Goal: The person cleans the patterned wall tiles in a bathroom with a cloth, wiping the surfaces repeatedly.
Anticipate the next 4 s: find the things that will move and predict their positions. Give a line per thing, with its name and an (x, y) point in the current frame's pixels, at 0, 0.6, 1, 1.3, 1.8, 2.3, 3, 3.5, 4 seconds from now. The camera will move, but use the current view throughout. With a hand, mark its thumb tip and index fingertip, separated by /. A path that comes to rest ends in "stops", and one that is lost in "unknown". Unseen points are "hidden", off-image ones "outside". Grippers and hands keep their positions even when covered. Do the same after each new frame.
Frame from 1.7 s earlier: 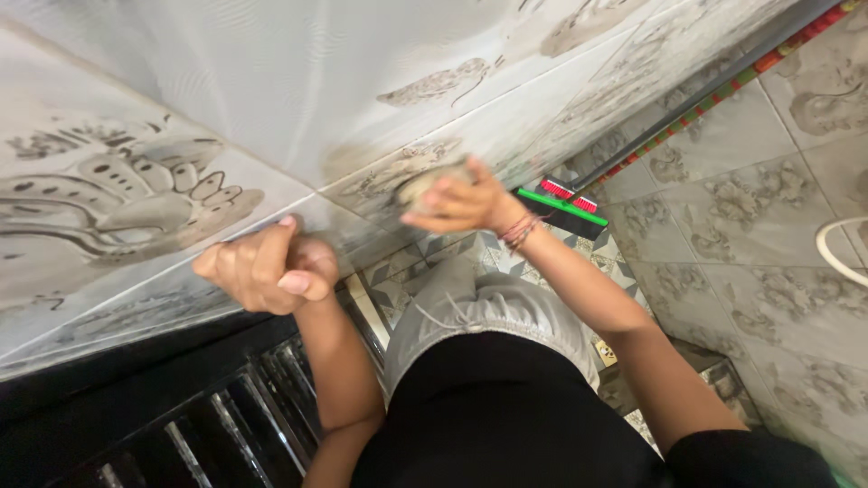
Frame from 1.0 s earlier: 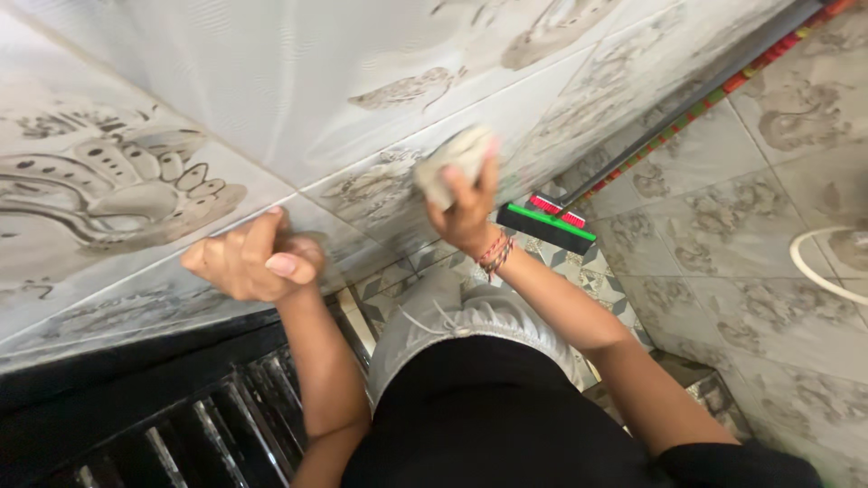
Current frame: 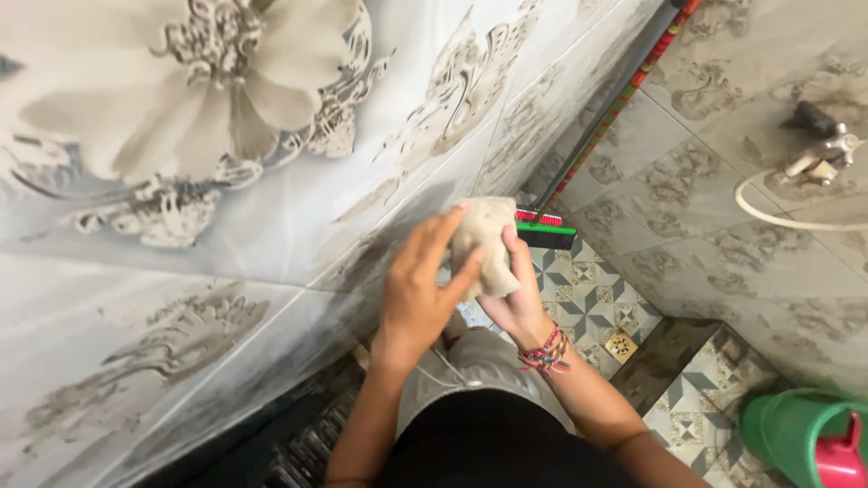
beige cleaning cloth: (486, 244) (477, 266) (472, 224) (550, 120) outside outside outside outside outside
left hand: (473, 245)/(457, 204) (458, 263)/(464, 228) (448, 208)/(445, 176) (439, 115)/(424, 76) (425, 38)/(421, 18) (414, 12)/outside (415, 6)/outside (412, 6)/outside (411, 13)/outside
right hand: (508, 233)/(472, 221) (502, 260)/(496, 238) (484, 231)/(481, 202) (579, 111)/(561, 84) outside outside outside outside outside

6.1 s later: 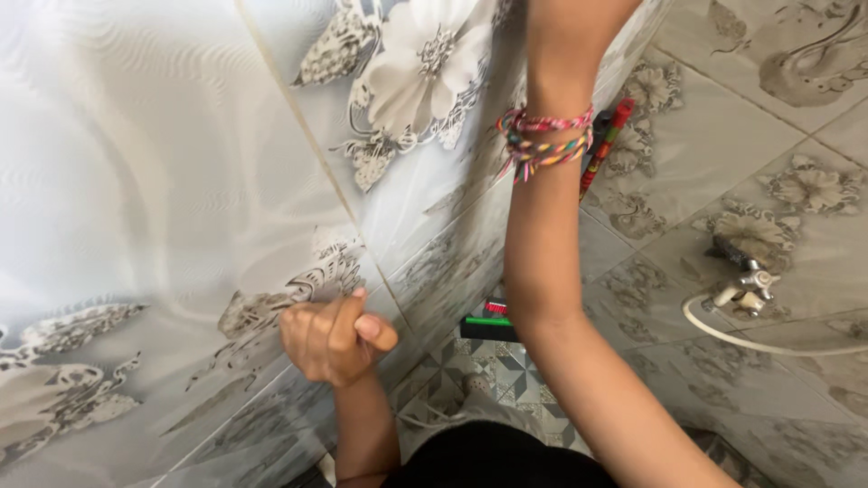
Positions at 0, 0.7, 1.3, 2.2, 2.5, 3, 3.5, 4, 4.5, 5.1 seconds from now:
beige cleaning cloth: hidden (522, 43) (438, 141) (553, 105) (457, 121) (499, 78) (386, 121) (351, 230) (351, 152) (498, 91)
left hand: (352, 311)/(354, 292) (335, 329)/(337, 309) (341, 324)/(340, 304) (332, 325)/(334, 305) (332, 318)/(335, 297) (343, 312)/(343, 292) (354, 317)/(354, 296) stops
right hand: outside (496, 63)/(555, 11) (426, 182)/(450, 125) (514, 127)/(570, 101) (446, 163)/(490, 123) (483, 96)/(521, 46) (362, 166)/(381, 116) (320, 248)/(324, 227) (319, 212)/(340, 158) (465, 114)/(510, 66)

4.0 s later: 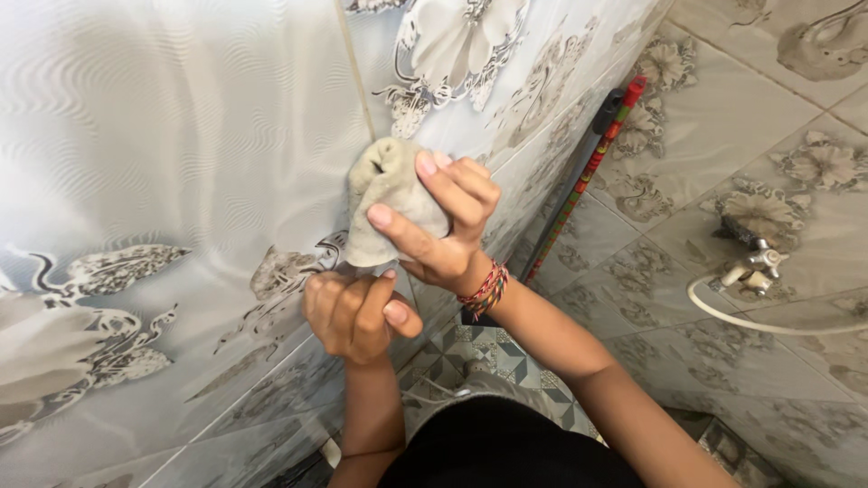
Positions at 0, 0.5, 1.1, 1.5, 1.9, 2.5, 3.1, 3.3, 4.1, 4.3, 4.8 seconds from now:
beige cleaning cloth: (393, 201) (402, 114) (556, 52) (470, 94) (490, 72) (565, 29) (592, 6) (610, 18) (632, 5) (432, 110) (607, 35)
left hand: (386, 296)/(385, 273) (386, 295)/(386, 273) (391, 296)/(389, 275) (396, 301)/(395, 276) (404, 295)/(402, 273) (396, 293)/(391, 271) (398, 295)/(395, 273) (395, 286)/(393, 267) (390, 286)/(388, 264) (387, 289)/(385, 265) (382, 295)/(380, 271)
right hand: (357, 221)/(367, 196) (362, 180)/(394, 117) (516, 78)/(573, 23) (460, 142)/(500, 85) (470, 116)/(537, 55) (536, 52)/outside (556, 26)/outside (584, 14)/outside outside (426, 162)/(450, 119) (583, 48)/(627, 13)

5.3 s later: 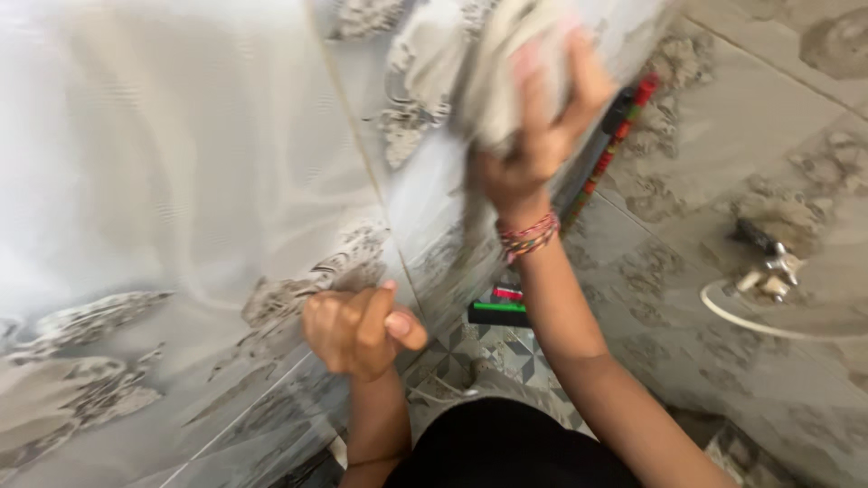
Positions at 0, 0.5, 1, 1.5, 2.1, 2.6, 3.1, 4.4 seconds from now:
beige cleaning cloth: (513, 68) (440, 154) (422, 134) (405, 255) (490, 137) (551, 91) (469, 174) (494, 83)
left hand: (381, 310)/(382, 284) (383, 302)/(381, 282) (357, 331)/(364, 307) (351, 338)/(357, 309) (344, 341)/(350, 312) (337, 340)/(334, 307) (333, 329)/(327, 301) (351, 329)/(350, 300)
right hand: (490, 109)/(530, 68) (433, 202)/(454, 158) (396, 188)/(429, 153) (382, 272)/(420, 259) (455, 169)/(516, 141) (523, 112)/(583, 88) (448, 188)/(508, 157) (449, 113)/(508, 67)

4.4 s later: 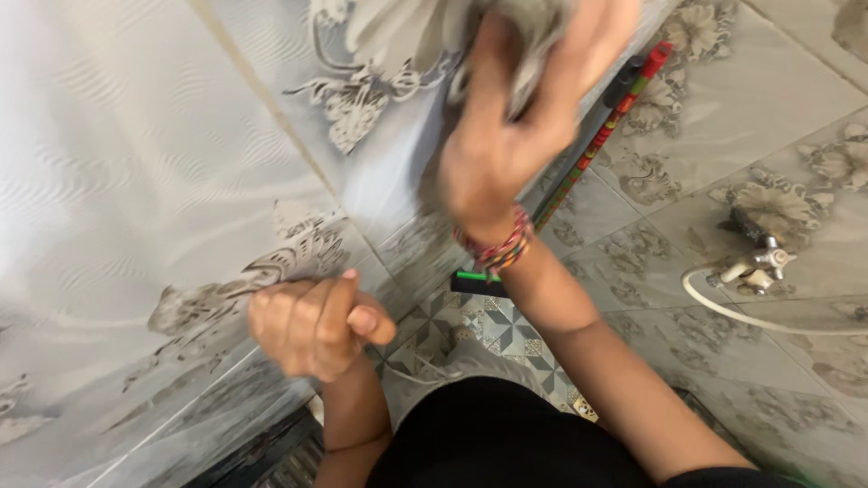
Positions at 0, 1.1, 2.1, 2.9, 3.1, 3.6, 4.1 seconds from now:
beige cleaning cloth: (523, 47) (454, 71) (513, 116) (569, 82) (527, 114) (496, 161) (526, 137)
left hand: (343, 304)/(343, 273) (395, 304)/(390, 273) (356, 323)/(354, 291) (395, 320)/(396, 294) (390, 299)/(391, 280) (394, 291)/(385, 278) (386, 287)/(376, 269)
right hand: (468, 78)/(544, 31) (430, 136)/(468, 108) (467, 155)/(518, 133) (558, 72)/(601, 57) (500, 131)/(542, 110) (468, 183)/(510, 165) (499, 155)/(540, 136)

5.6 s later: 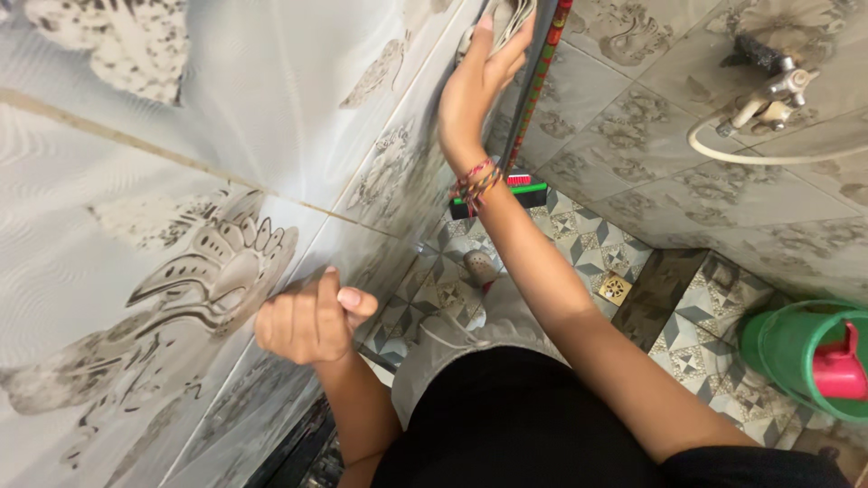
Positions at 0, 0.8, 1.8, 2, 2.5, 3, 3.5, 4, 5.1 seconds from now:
beige cleaning cloth: (502, 24) (440, 119) (428, 172) (421, 202) (398, 201) (443, 177) (415, 190) (414, 208) (420, 147)
left hand: (334, 289)/(325, 269) (331, 314)/(322, 291) (361, 294)/(364, 273) (367, 287)/(370, 269) (357, 308)/(359, 292) (361, 296)/(358, 275) (346, 285)/(341, 263) (326, 303)/(325, 283) (381, 235)/(376, 225)
right hand: (485, 25)/(533, 4) (416, 144)/(460, 112) (407, 197)/(444, 176) (403, 218)/(442, 192) (381, 229)/(411, 202) (428, 195)/(457, 176) (402, 206)/(433, 186) (401, 218)/(429, 201) (402, 170)/(439, 137)

